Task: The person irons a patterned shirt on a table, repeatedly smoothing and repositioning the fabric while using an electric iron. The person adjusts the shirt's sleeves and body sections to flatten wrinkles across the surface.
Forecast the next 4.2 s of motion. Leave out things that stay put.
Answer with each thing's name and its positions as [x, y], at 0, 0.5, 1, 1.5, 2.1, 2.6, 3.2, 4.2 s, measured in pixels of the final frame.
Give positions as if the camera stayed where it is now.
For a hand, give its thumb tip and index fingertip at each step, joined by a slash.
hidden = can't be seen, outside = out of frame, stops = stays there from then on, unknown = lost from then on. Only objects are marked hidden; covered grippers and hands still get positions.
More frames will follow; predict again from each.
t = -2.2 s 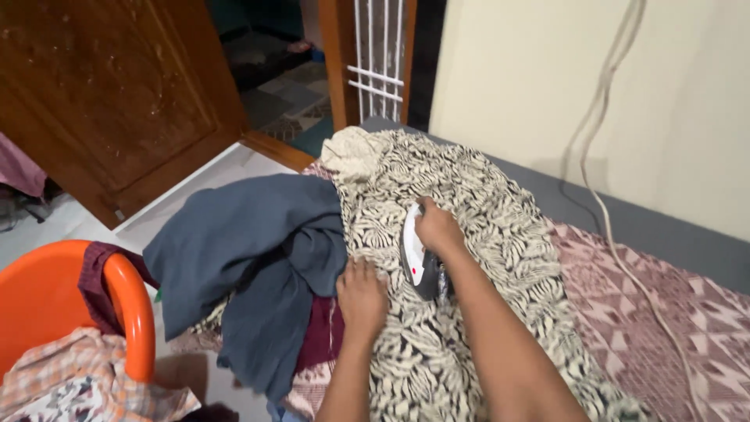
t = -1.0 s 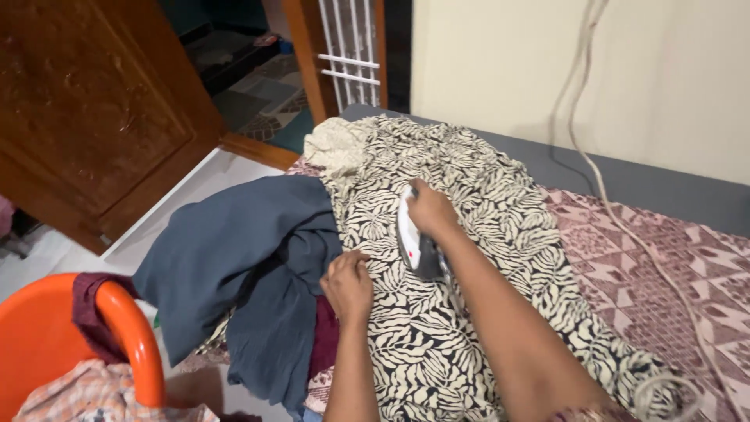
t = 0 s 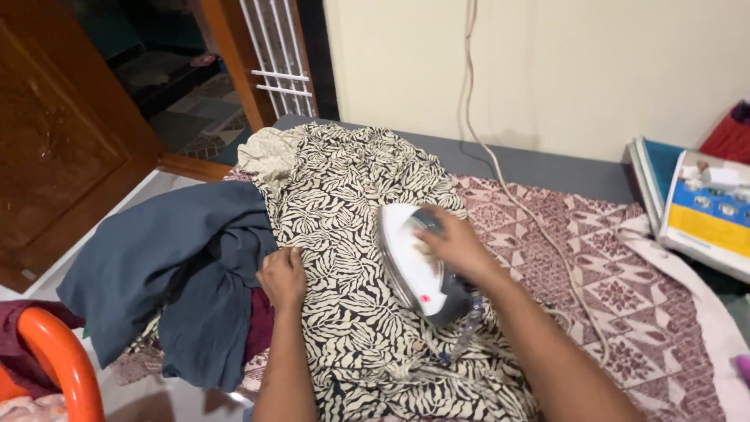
white and gray electric iron: [423, 263] [445, 241] [417, 187] [436, 269] [466, 193] [519, 269] [607, 239] [608, 237]
black and cream leaf-patterned shirt: [369, 270] [369, 270] [369, 270] [369, 270] [369, 270] [369, 270] [369, 270] [432, 266]
left hand: [296, 249]/[293, 250] [341, 247]/[325, 231] [322, 257]/[313, 234] [320, 254]/[313, 233] [318, 257]/[314, 235] [313, 254]/[313, 238] [315, 265]/[305, 250] [370, 358]/[351, 371]
right hand: [414, 235]/[421, 208] [432, 220]/[435, 199] [402, 161]/[413, 150] [427, 247]/[429, 227] [457, 178]/[462, 158] [514, 259]/[499, 226] [609, 222]/[611, 193] [580, 284]/[596, 268]

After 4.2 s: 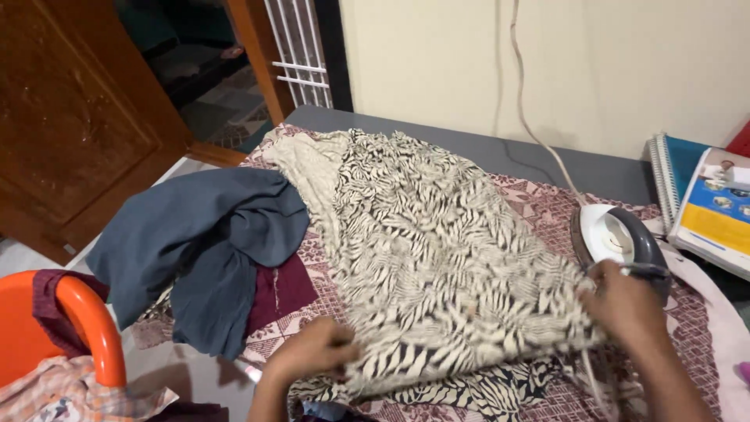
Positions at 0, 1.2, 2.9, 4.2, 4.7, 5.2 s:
white and gray electric iron: [619, 246] [619, 246] [619, 246] [602, 250] [569, 226] [456, 235]
black and cream leaf-patterned shirt: [428, 264] [425, 243] [417, 250] [405, 263] stops
left hand: [359, 347]/[341, 358] [346, 186]/[347, 180] [327, 164]/[324, 158] [464, 314]/[467, 293] [488, 295]/[492, 283] [336, 229]/[333, 217]
right hand: [578, 293]/[597, 278] [401, 254]/[408, 232] [402, 253]/[405, 233] [603, 227]/[633, 217] [565, 228]/[582, 206] [447, 225]/[464, 217]

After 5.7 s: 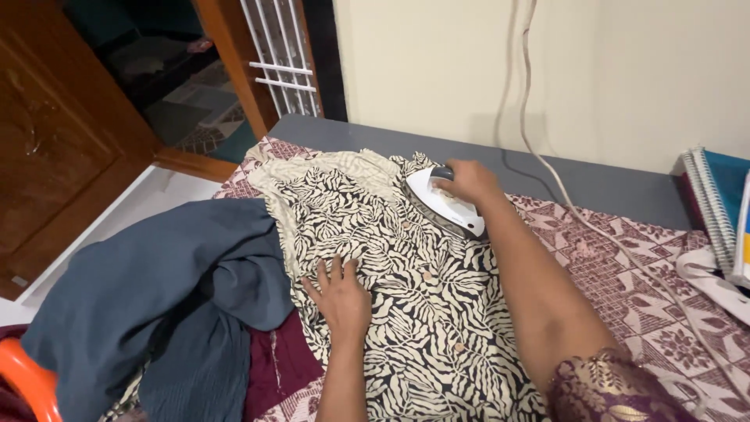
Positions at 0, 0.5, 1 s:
white and gray electric iron: [446, 202] [510, 325] [512, 241]
right hand: [435, 186]/[447, 171] [491, 300]/[505, 286] [498, 217]/[518, 211]

